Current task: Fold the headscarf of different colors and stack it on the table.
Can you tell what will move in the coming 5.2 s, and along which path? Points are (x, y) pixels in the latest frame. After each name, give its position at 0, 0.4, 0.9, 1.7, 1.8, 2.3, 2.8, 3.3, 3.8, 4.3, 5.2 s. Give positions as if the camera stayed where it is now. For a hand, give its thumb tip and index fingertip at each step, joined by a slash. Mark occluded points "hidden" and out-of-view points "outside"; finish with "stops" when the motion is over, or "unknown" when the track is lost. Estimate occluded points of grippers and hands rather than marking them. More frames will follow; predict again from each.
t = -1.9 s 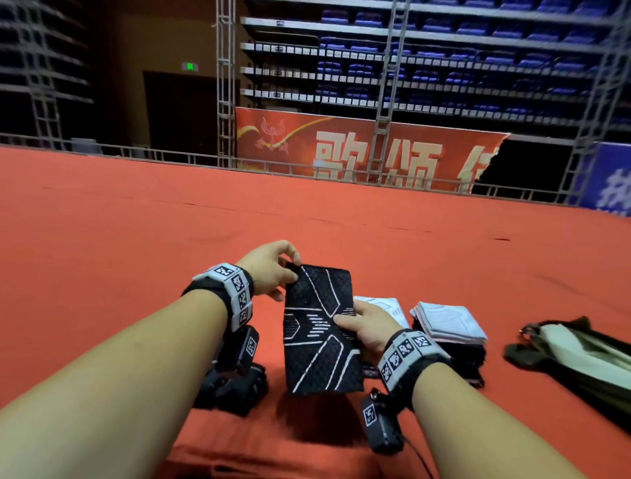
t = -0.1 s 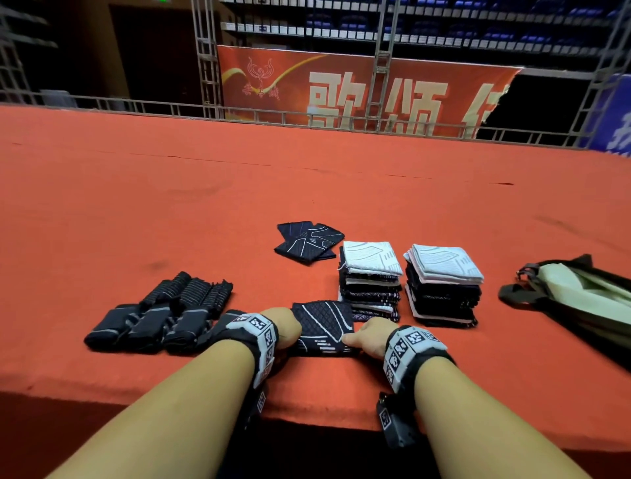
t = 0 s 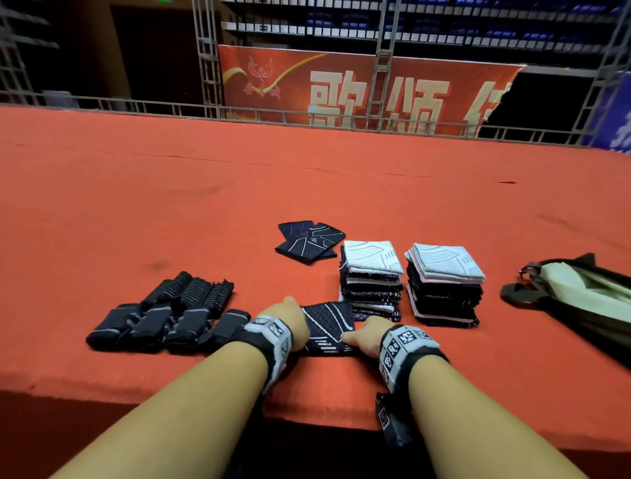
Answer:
black headscarf with white lines: (326, 329) (338, 331) (337, 328) (328, 338) (328, 339) (371, 270) (392, 215) (372, 231) (370, 244) (366, 256) (357, 246)
left hand: (299, 324)/(294, 317) (336, 338)/(323, 310) (337, 339)/(324, 309) (328, 319)/(311, 300) (322, 318)/(310, 315) (350, 264)/(346, 253) (376, 232)/(375, 227) (370, 233)/(342, 235) (373, 248)/(360, 243) (370, 254)/(365, 246) (312, 255)/(301, 261)
right hand: (342, 334)/(358, 336) (349, 341)/(357, 342) (349, 346)/(343, 298) (353, 355)/(352, 306) (353, 352)/(353, 326) (380, 286)/(373, 282) (395, 233)/(392, 222) (378, 244)/(371, 234) (373, 244)/(370, 234) (368, 241)/(366, 241) (361, 237)/(363, 238)

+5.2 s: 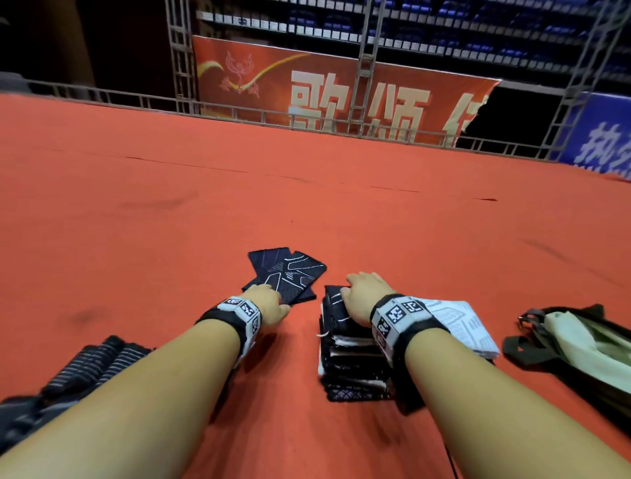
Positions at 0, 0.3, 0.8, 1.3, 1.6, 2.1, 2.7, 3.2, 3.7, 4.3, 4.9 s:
black headscarf with white lines: (289, 277) (287, 275) (290, 283) (262, 309) (260, 367) outside (242, 433) (261, 453) (267, 443) (280, 422) (277, 422)
left hand: (286, 304)/(272, 308) (289, 318)/(278, 317) (269, 277)/(277, 273) (242, 235)/(268, 237) (228, 247)/(256, 235) (288, 417)/(279, 398) (221, 396)/(215, 396) (204, 444)/(212, 435) (214, 434)/(254, 418) (240, 432)/(248, 432) outside/(242, 438)
right hand: (346, 286)/(349, 283) (325, 298)/(336, 286) (329, 291)/(340, 278) (297, 295)/(307, 273) (302, 312)/(302, 322) (303, 407)/(305, 404) (309, 354)/(320, 360) (298, 389)/(279, 397) (319, 470)/(295, 427) (315, 450)/(319, 465) (310, 405)/(323, 408)

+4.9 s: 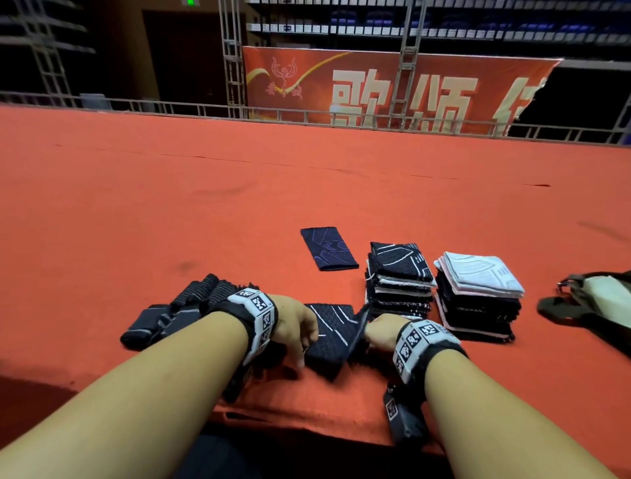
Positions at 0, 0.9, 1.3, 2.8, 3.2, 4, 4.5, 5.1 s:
black headscarf with white lines: (333, 336) (346, 327) (340, 327) (335, 307) (363, 258) (440, 259) (486, 251) (477, 277)
left hand: (296, 364)/(308, 342) (339, 333)/(330, 307) (345, 344)/(326, 311) (337, 278)/(336, 283) (354, 250)/(345, 250) (438, 229)/(418, 243) (470, 235)/(460, 221) (480, 277)/(466, 255)
right hand: (358, 330)/(368, 337) (344, 327)/(363, 329) (350, 335)/(363, 341) (353, 302)/(353, 284) (386, 245)/(389, 260) (455, 239)/(456, 256) (509, 238)/(505, 222) (488, 263)/(480, 251)

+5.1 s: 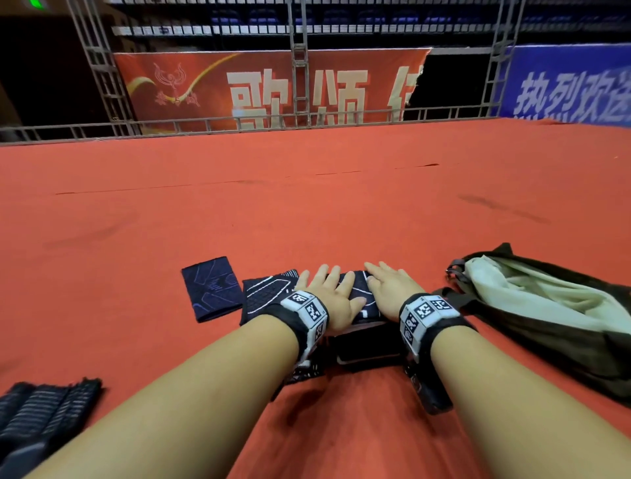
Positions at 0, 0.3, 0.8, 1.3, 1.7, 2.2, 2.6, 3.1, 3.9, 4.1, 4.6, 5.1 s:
navy headscarf with purple lines: (212, 288) (212, 288) (212, 288) (212, 288) (212, 288) (212, 288) (201, 286) (154, 305) (162, 382) (180, 404) (209, 408) (221, 458)
left hand: (361, 297)/(349, 271) (362, 300)/(347, 273) (366, 297)/(350, 271) (199, 282)/(197, 273) (154, 323)/(164, 316) (190, 327)/(201, 329) (182, 319)/(197, 308) (121, 297)/(117, 288) (115, 326)/(107, 296) (126, 342)/(118, 313) (173, 397)/(162, 379) outside
right hand: (371, 276)/(364, 262) (363, 279)/(364, 266) (362, 276)/(366, 263) (253, 256)/(259, 228) (173, 337)/(181, 317) (203, 352)/(215, 336) (201, 359)/(217, 330) (184, 361)/(207, 345) (190, 338)/(193, 341) (200, 386)/(193, 374) (243, 372)/(240, 372) outside

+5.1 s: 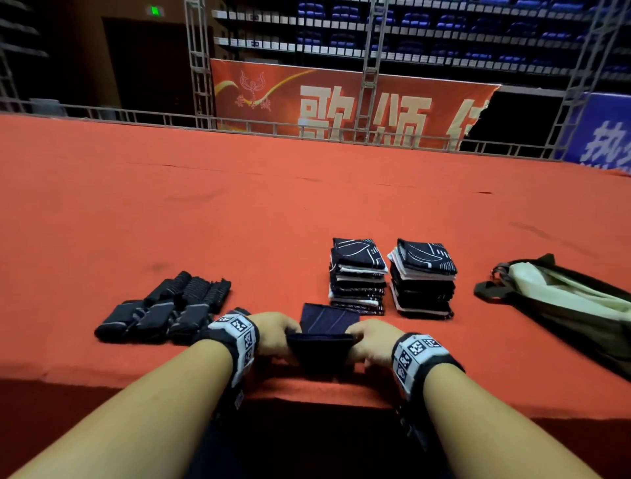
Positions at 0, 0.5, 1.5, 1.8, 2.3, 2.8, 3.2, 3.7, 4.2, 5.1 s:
navy headscarf with purple lines: (323, 334) (328, 333) (338, 332) (339, 335) (338, 336) (329, 336) (344, 299) (367, 226) (360, 236) (352, 255)
left hand: (296, 362)/(297, 353) (314, 333)/(293, 335) (336, 336)/(333, 313) (338, 337)/(333, 312) (338, 337)/(334, 314) (334, 325)/(319, 310) (352, 285)/(346, 273) (350, 202)/(351, 211) (344, 225)/(338, 235) (353, 256)/(350, 241)
right hand: (349, 364)/(344, 356) (345, 340)/(357, 332) (340, 344)/(346, 306) (344, 350)/(347, 315) (354, 357)/(351, 312) (348, 340)/(350, 338) (353, 309)/(349, 310) (381, 229)/(377, 224) (378, 221)/(372, 213) (363, 264)/(355, 251)

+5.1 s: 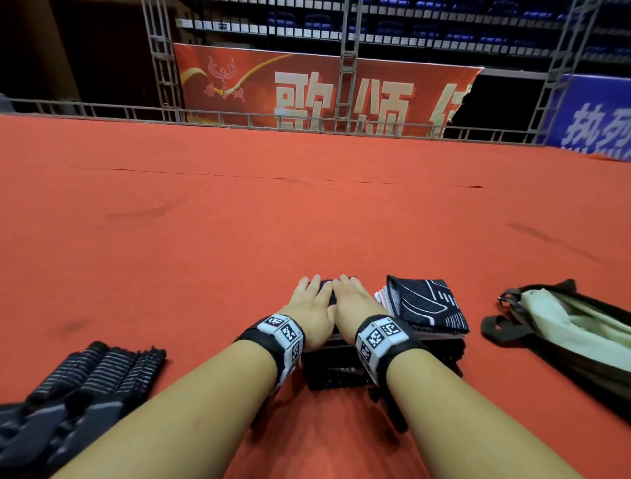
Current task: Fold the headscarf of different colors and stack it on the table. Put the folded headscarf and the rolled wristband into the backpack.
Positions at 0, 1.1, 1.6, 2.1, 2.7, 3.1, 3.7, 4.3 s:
olive bag with cream lining: (574, 336) (574, 336) (574, 336) (611, 364) (610, 364) outside outside (501, 229)
left hand: (331, 304)/(327, 280) (440, 205)/(426, 173) (596, 296)/(574, 290) (537, 311)/(510, 310) (558, 328)/(550, 321) (597, 303)/(578, 301) (603, 219)/(575, 225) (371, 115)/(358, 116)
right hand: (344, 312)/(333, 292) (486, 261)/(487, 223) outside outside outside outside outside outside

